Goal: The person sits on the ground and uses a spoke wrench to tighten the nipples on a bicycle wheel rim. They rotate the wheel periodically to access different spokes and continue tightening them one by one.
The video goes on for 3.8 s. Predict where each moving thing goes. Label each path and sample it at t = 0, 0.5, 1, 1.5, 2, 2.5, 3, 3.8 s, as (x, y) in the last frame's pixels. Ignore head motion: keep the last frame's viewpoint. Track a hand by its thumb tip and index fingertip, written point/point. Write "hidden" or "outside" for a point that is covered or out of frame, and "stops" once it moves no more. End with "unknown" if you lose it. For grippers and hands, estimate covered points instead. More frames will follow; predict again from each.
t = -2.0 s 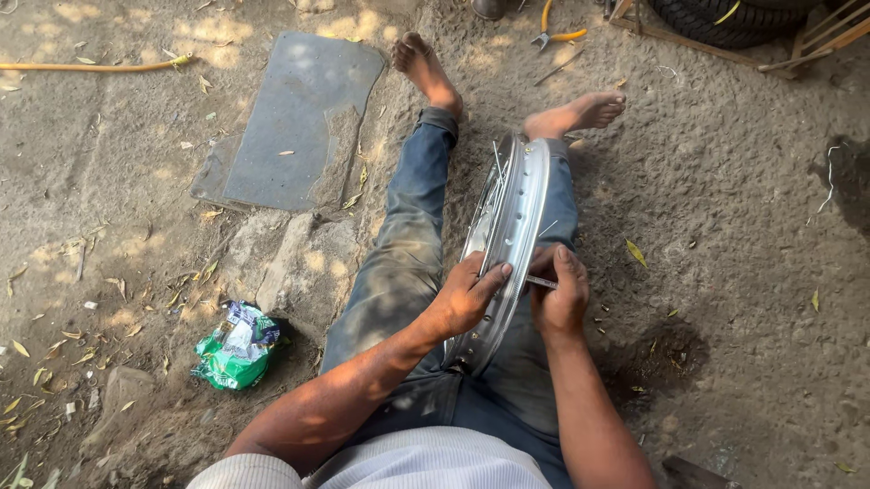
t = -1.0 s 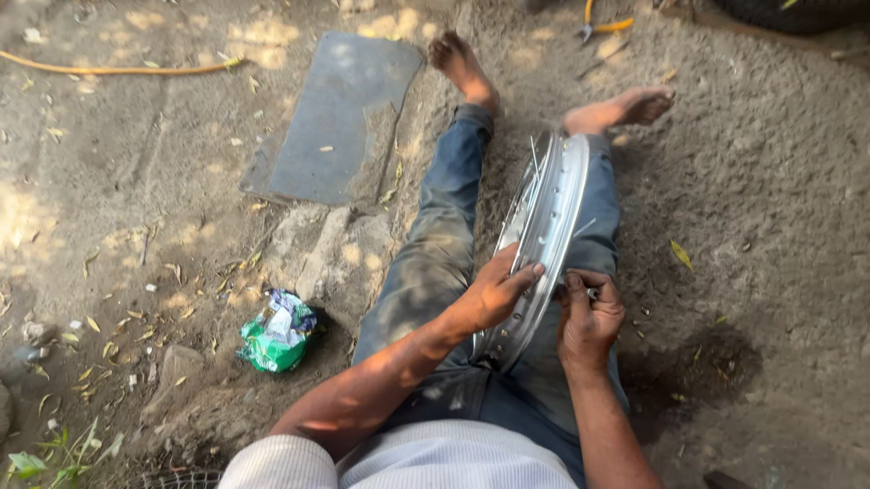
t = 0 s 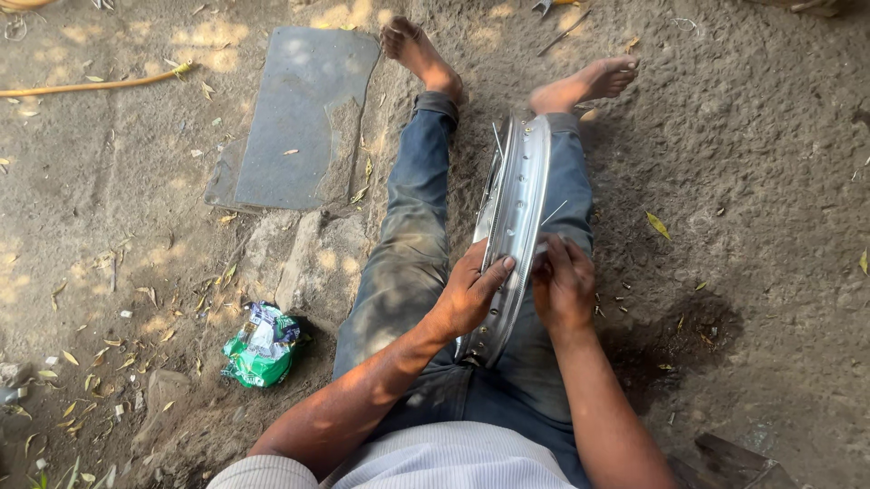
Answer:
small metal spoke wrench: (544, 249) (542, 270) (541, 290) (550, 273) (550, 273) hidden hidden (540, 304)
left hand: (507, 260)/(521, 255) (511, 266)/(528, 268) (513, 264)/(520, 266) (513, 266)/(523, 270) (514, 265)/(524, 272) (513, 268)/(527, 265) (515, 266)/(525, 261) (517, 268)/(524, 272)
right hand: (541, 251)/(534, 240) (551, 232)/(543, 253) (561, 292)/(540, 304) (575, 268)/(549, 276) (571, 267)/(550, 277) (520, 210)/(509, 207) (565, 259)/(556, 271) (548, 308)/(533, 313)

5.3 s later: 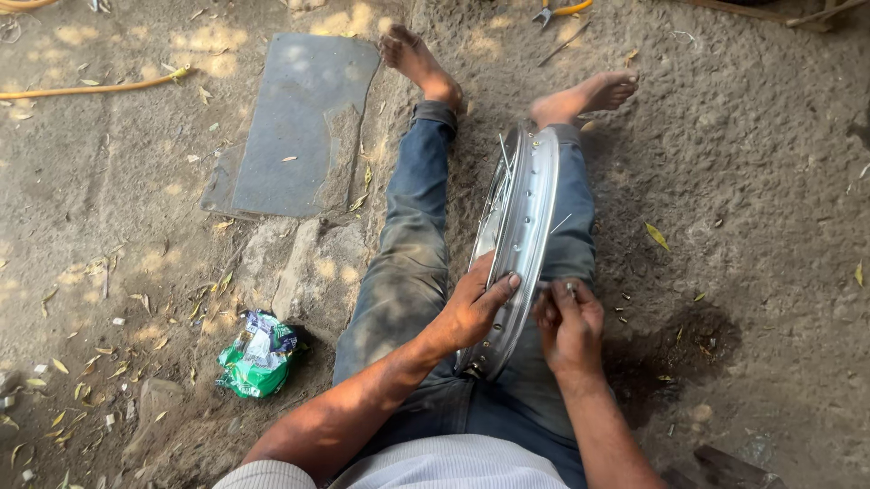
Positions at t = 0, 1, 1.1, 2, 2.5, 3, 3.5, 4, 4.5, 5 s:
silver spoked wheel rim: (513, 253) (515, 251) (514, 248) (507, 261) (504, 262) (504, 273) (504, 263) (505, 268) (506, 262) (498, 261)
small metal spoke wrench: (567, 288) hidden hidden (564, 260) (533, 297) (531, 300) (558, 296) (556, 305) (562, 274) hidden
left hand: (514, 276)/(521, 278) (516, 282)/(524, 269) (516, 282)/(525, 271) (512, 284)/(518, 279) (504, 264)/(507, 277) (507, 273)/(505, 291) (507, 280)/(509, 282) (504, 283)/(512, 281) (506, 295)/(517, 285) (495, 291)/(499, 279)
right hand: (556, 279)/(549, 289) (551, 301)/(544, 309) (550, 305)/(545, 311) (554, 259)/(553, 274) (530, 296)/(524, 305) (548, 299)/(542, 314) (546, 290)/(539, 302) (541, 299)/(535, 310) (550, 269)/(540, 277) (528, 247)/(516, 243)

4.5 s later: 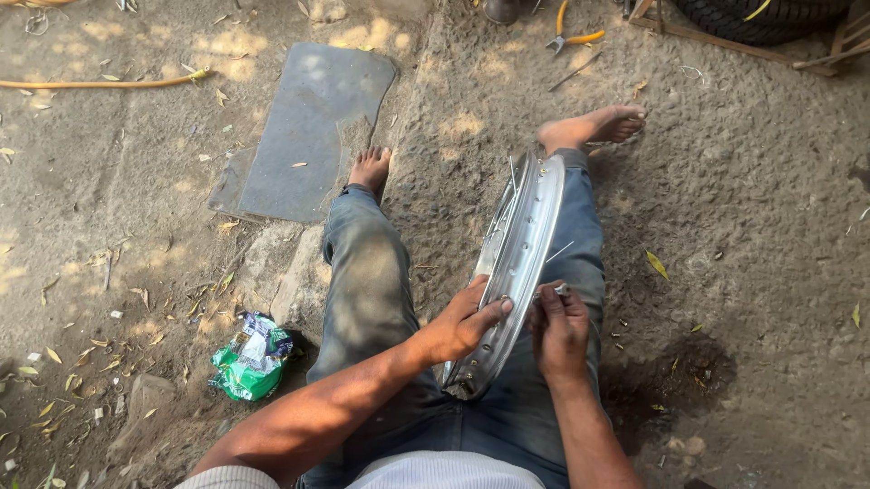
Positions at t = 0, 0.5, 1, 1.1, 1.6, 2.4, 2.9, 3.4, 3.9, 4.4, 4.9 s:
left hand: (506, 305)/(517, 297) (495, 301)/(499, 290) (496, 304)/(512, 306) (499, 301)/(505, 287) (504, 306)/(508, 294) (501, 296)/(506, 279) (500, 301)/(507, 299) (502, 293)/(510, 300) (504, 295)/(507, 278) (505, 275)/(505, 294) (515, 260)/(528, 260)
right hand: (548, 284)/(539, 291) (528, 262)/(516, 258) (528, 269)/(517, 274) (529, 249)/(505, 249) (543, 318)/(536, 324) (516, 249)/(496, 249) (515, 337)/(513, 339) (522, 325)/(515, 330) (542, 240)/(528, 237) (473, 366)/(480, 363) (493, 358)/(491, 341)

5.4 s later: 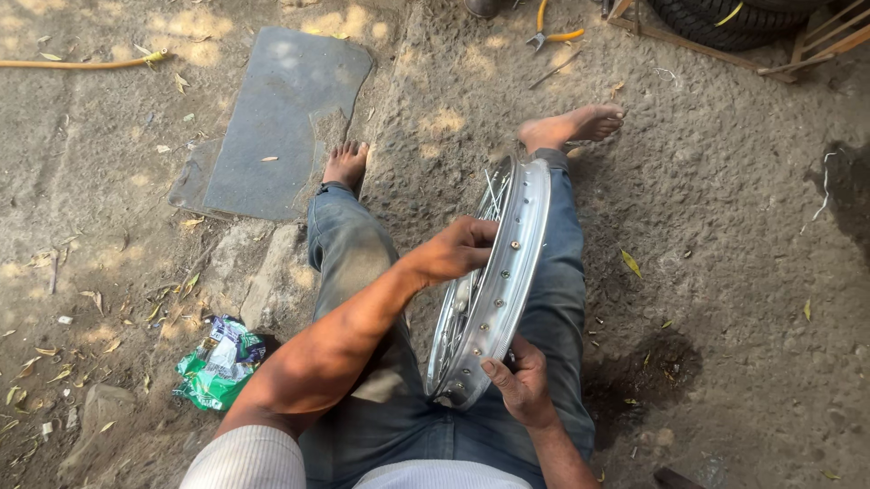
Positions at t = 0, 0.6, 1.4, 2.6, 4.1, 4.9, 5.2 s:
small metal spoke wrench: hidden hidden hidden hidden hidden (554, 298) (547, 226)
left hand: (510, 261)/(525, 252) (509, 251)/(519, 230) (516, 247)/(524, 237) (519, 247)/(523, 240) (513, 248)/(525, 231) (518, 245)/(526, 232) (519, 246)/(530, 226)
right hand: (485, 364)/(479, 345) (487, 352)/(481, 335) (489, 360)/(480, 340) (491, 360)/(481, 346) (492, 359)/(477, 343) (538, 298)/(537, 292) (529, 228)/(536, 216)

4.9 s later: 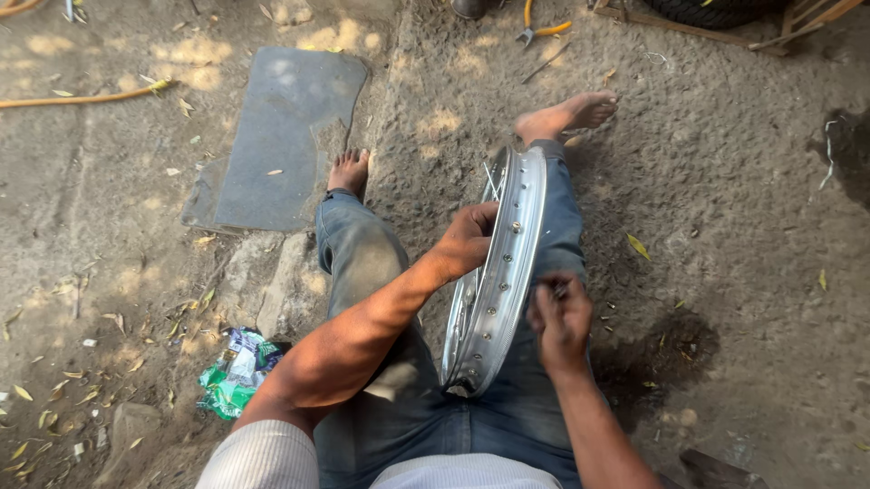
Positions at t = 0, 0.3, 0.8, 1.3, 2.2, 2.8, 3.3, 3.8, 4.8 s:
silver spoked wheel rim: (496, 270) (493, 275) (488, 273) (495, 274) (497, 272) (510, 255) (525, 272) (488, 269) (490, 276)
small metal spoke wrench: (559, 289) (544, 219) (535, 233) (540, 234) (542, 234) hidden hidden hidden (553, 279)
left hand: (519, 240)/(525, 226) (520, 241)/(529, 220) (520, 250)/(529, 240) (519, 243)/(527, 231) (519, 245)/(531, 236) (499, 206)/(511, 197) (484, 243)/(504, 236) (462, 252)/(475, 247) (471, 241)/(494, 248)
right hand: (543, 290)/(542, 285) (527, 222)/(533, 210) (516, 239)/(517, 223) (518, 237)/(521, 219) (518, 231)/(521, 218) (652, 279)/(654, 281) (615, 324)/(621, 331) unknown

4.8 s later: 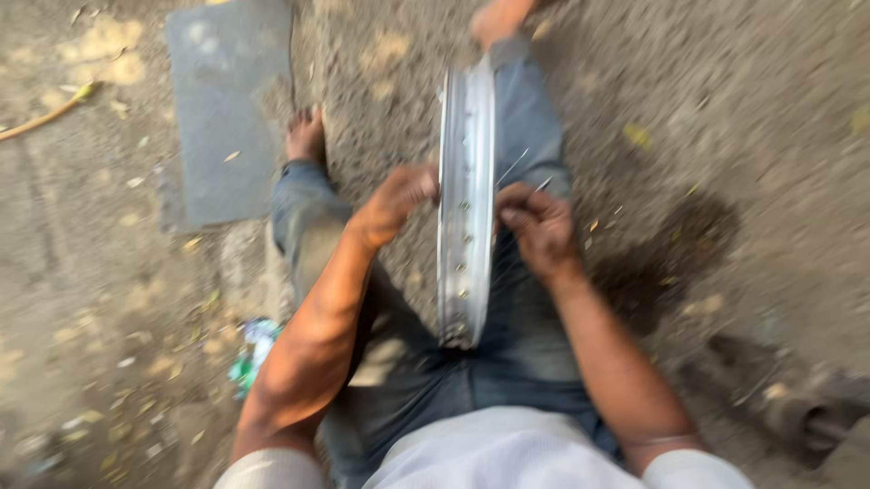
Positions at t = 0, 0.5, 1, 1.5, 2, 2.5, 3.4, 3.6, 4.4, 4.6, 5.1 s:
silver spoked wheel rim: (468, 204) (461, 204) (462, 209) (463, 207) (462, 208) (462, 202) (466, 214) (464, 212) (462, 220) (463, 217) (457, 221)
small metal spoke wrench: (542, 187) hidden hidden hidden hidden (515, 182) hidden hidden hidden (531, 175) hidden
left hand: (434, 170)/(466, 171) (465, 193)/(476, 188) (468, 184)/(473, 188) (470, 184)/(474, 195) (473, 189)/(483, 192) (478, 182)/(487, 193) (479, 199)/(491, 186) (479, 201)/(493, 189) (480, 205)/(492, 202) (481, 204)/(493, 198) (482, 205)/(444, 134)
right hand: (507, 206)/(499, 196) (517, 194)/(502, 188) (526, 187)/(513, 190) (505, 212)/(494, 206) (517, 201)/(502, 204) (554, 155)/(536, 172) (516, 182)/(520, 183) (501, 221)/(505, 219) (521, 207)/(520, 203) (536, 180)/(524, 174) (509, 155)/(485, 143)

